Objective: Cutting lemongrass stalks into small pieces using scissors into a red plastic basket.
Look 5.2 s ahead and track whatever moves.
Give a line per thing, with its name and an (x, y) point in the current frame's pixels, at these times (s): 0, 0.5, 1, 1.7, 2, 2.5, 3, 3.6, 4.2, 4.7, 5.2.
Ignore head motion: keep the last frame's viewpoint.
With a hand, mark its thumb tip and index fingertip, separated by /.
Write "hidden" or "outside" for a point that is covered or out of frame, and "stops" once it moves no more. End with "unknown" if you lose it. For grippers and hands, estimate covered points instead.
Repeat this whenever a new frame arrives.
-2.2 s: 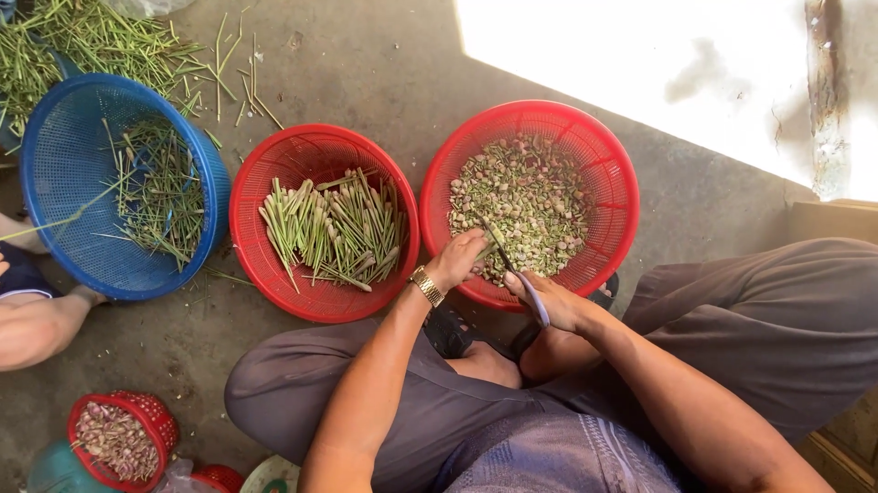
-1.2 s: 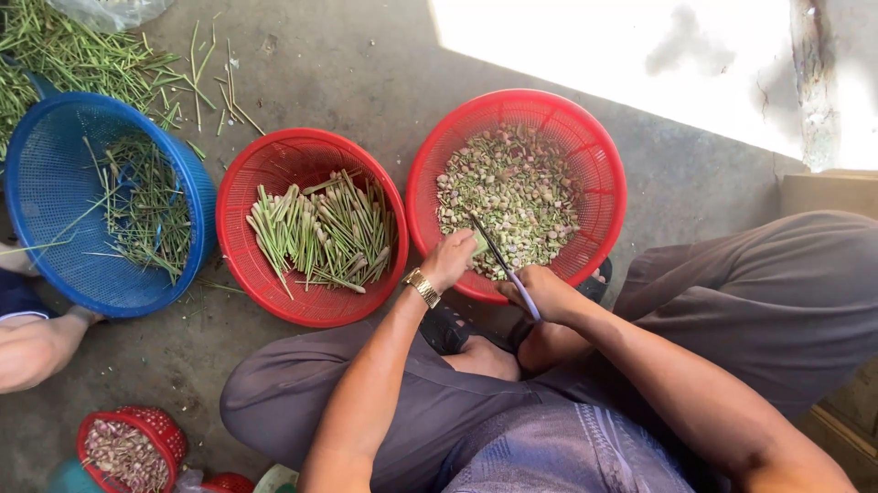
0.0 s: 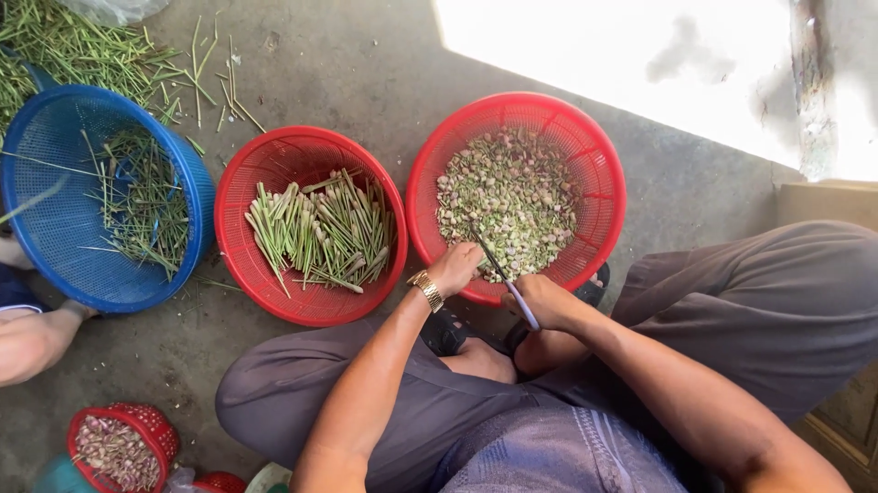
scissors with purple handles: (505, 278) (519, 222) (535, 207) (509, 265) (507, 271) (501, 265) (503, 269) (503, 277) (519, 232) (540, 220) (507, 248)
bunch of lemongrass stalks: (476, 256) (484, 276) (497, 244) (483, 238) (473, 241) (463, 224) (470, 236) (477, 255) (492, 268) (500, 257) (453, 206)
left hand: (481, 254)/(481, 270) (497, 261)/(507, 235) (493, 247)/(497, 260) (484, 239)/(490, 239) (470, 242)/(469, 257) (468, 225)/(472, 241) (471, 238)/(471, 256) (477, 243)/(477, 263) (491, 257)/(500, 229) (494, 265)/(501, 257) (452, 211)/(460, 214)
right hand: (502, 298)/(522, 308) (495, 271)/(499, 256) (506, 238)/(509, 234) (494, 290)/(519, 300) (509, 293)/(525, 306) (493, 276)/(508, 293) (494, 290)/(517, 306) (502, 301)/(520, 310) (492, 277)/(499, 259) (507, 256)/(515, 253) (503, 252)/(507, 277)

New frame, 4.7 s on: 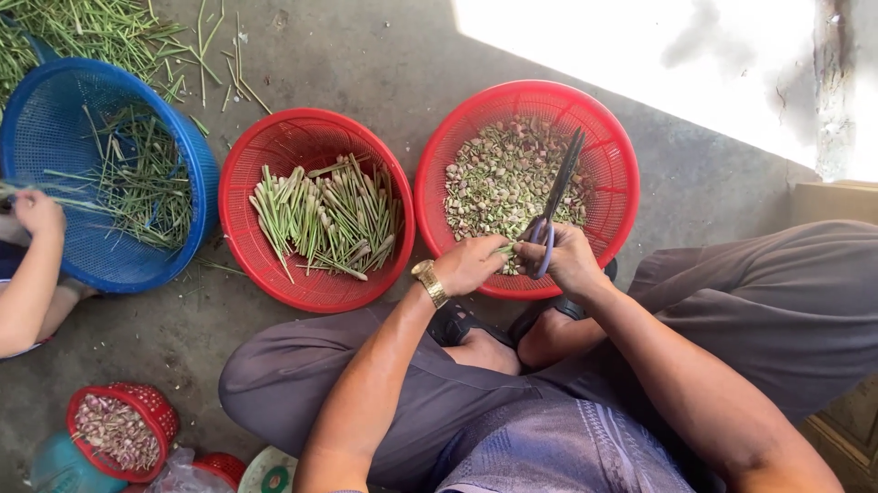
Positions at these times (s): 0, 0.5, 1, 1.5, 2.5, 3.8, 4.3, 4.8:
scissors with purple handles: (550, 212) (515, 240) (509, 258) (506, 261) (548, 215) (504, 256) stops
bunch of lemongrass stalks: (508, 249) (461, 196) (481, 230) (473, 220) (518, 251) (474, 226) stops
left hand: (501, 257)/(509, 250) (460, 201)/(469, 205) (482, 235)/(475, 246) (478, 226)/(479, 238) (510, 260)/(520, 247) (477, 222)/(475, 218) (470, 233)/(470, 225) (478, 231)/(474, 227)
right hand: (515, 248)/(524, 246) (511, 245)/(514, 269) (503, 285)/(519, 301) (493, 277)/(511, 286) (524, 252)/(526, 250) (496, 272)/(507, 286) (495, 289)/(515, 306) (497, 272)/(507, 300)

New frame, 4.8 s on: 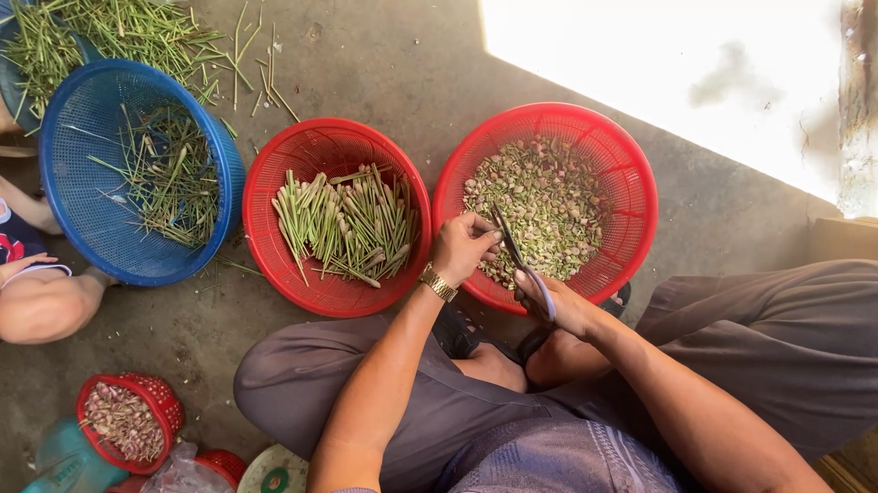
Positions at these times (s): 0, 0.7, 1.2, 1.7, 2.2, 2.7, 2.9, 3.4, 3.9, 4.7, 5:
scissors with purple handles: (520, 264) (517, 269) (522, 268) (525, 264) (524, 266) (524, 261) (523, 262) (522, 263) (524, 262) (580, 217) (567, 232)
left hand: (497, 236)/(493, 232) (492, 227)/(487, 222) (489, 233)/(491, 225) (498, 235)/(498, 227) (499, 235)/(496, 227) (492, 226)/(488, 222) (501, 234)/(499, 227) (498, 228)/(495, 222) (497, 229)/(494, 219) (517, 221)/(510, 217) (515, 214)/(506, 206)
right hand: (514, 277)/(522, 306) (518, 277)/(520, 304) (514, 288)/(529, 311) (513, 278)/(526, 308) (516, 279)/(526, 300) (523, 270)/(528, 300) (518, 273)/(523, 299) (523, 274)/(524, 298) (525, 276)/(531, 305) (565, 230)/(571, 243) (553, 216)/(561, 233)

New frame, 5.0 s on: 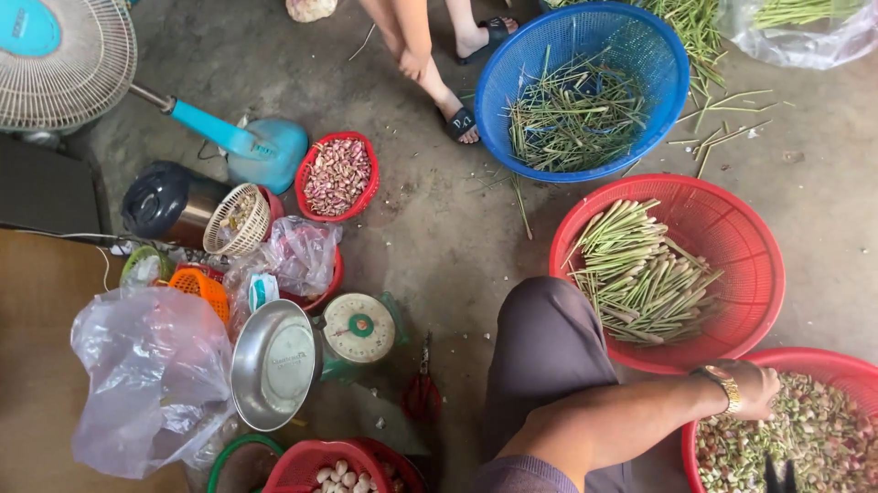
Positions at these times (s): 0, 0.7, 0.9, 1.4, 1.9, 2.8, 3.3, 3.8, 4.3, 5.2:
scissors with purple handles: (781, 481) outside outside outside outside outside outside outside outside outside
bunch of lemongrass stalks: hidden hidden (633, 225) (633, 225) (633, 225) (637, 227) (624, 206) (857, 412) outside outside
left hand: (764, 417)/(754, 400) (734, 346)/(722, 340) (668, 273)/(656, 285) (639, 261)/(638, 256) (645, 228)/(644, 224) (621, 227)/(610, 222) (611, 206)/(603, 191) (794, 386)/(790, 384) outside outside
right hand: (787, 457)/(771, 474) outside outside outside outside outside outside outside outside outside

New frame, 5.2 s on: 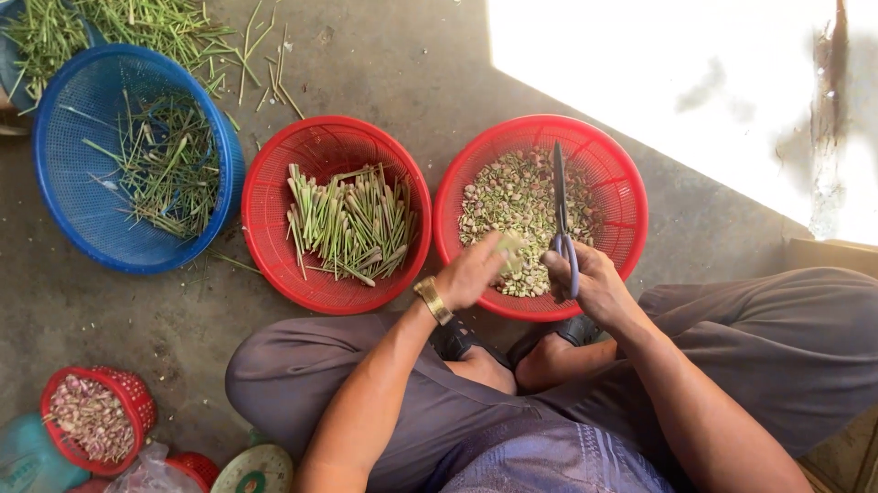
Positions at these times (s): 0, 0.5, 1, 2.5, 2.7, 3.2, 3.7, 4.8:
scissors with purple handles: (562, 230) (534, 290) (527, 285) (525, 289) (525, 295) (528, 297) (543, 247) (531, 288)
bunch of lemongrass stalks: (505, 252) (498, 261) (490, 258) (493, 255) (501, 269) (504, 277) (519, 284) (503, 253)
left hand: (515, 252)/(522, 240) (509, 260)/(512, 262) (490, 256)/(489, 268) (496, 275)/(497, 268) (507, 288)/(506, 280) (506, 294)/(500, 293) (521, 313)/(523, 247) (509, 259)/(500, 271)
right hand: (540, 256)/(546, 279) (524, 310)/(541, 321) (518, 312)/(541, 325) (512, 302)/(528, 310) (507, 314)/(531, 328) (523, 313)/(538, 327) (513, 289)/(521, 275) (519, 310)/(536, 326)

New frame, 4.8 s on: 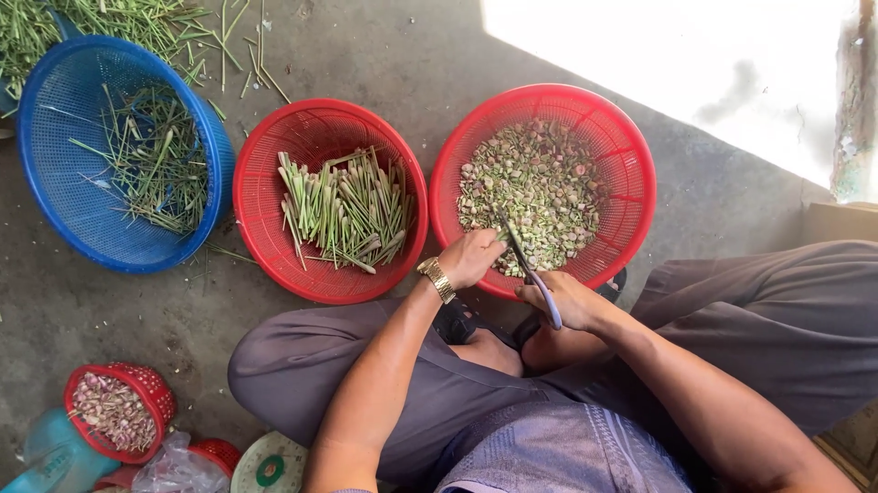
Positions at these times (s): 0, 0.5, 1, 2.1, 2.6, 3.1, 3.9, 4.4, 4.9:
scissors with purple handles: (528, 273) (520, 272) (521, 269) (532, 237) (534, 232) (517, 241) (533, 213) (548, 212) (539, 235)
bunch of lemongrass stalks: (498, 238) (483, 224) (492, 241) (16, 396) (7, 422) outside (509, 253) (520, 251) (494, 222)
left hand: (504, 245)/(495, 257) (484, 226)/(483, 245) (496, 243)/(493, 259) (7, 396)/(25, 397) (3, 422)/(25, 424) outside (507, 265)/(506, 251) (518, 266)/(517, 257) (490, 235)/(492, 244)
right hand: (516, 296)/(534, 311) (512, 287)/(524, 298) (520, 294)/(537, 304) (529, 261)/(545, 278) (532, 258)/(549, 273) (514, 269)/(530, 284) (514, 256)/(520, 256) (526, 254)/(529, 253) (529, 250)/(532, 276)

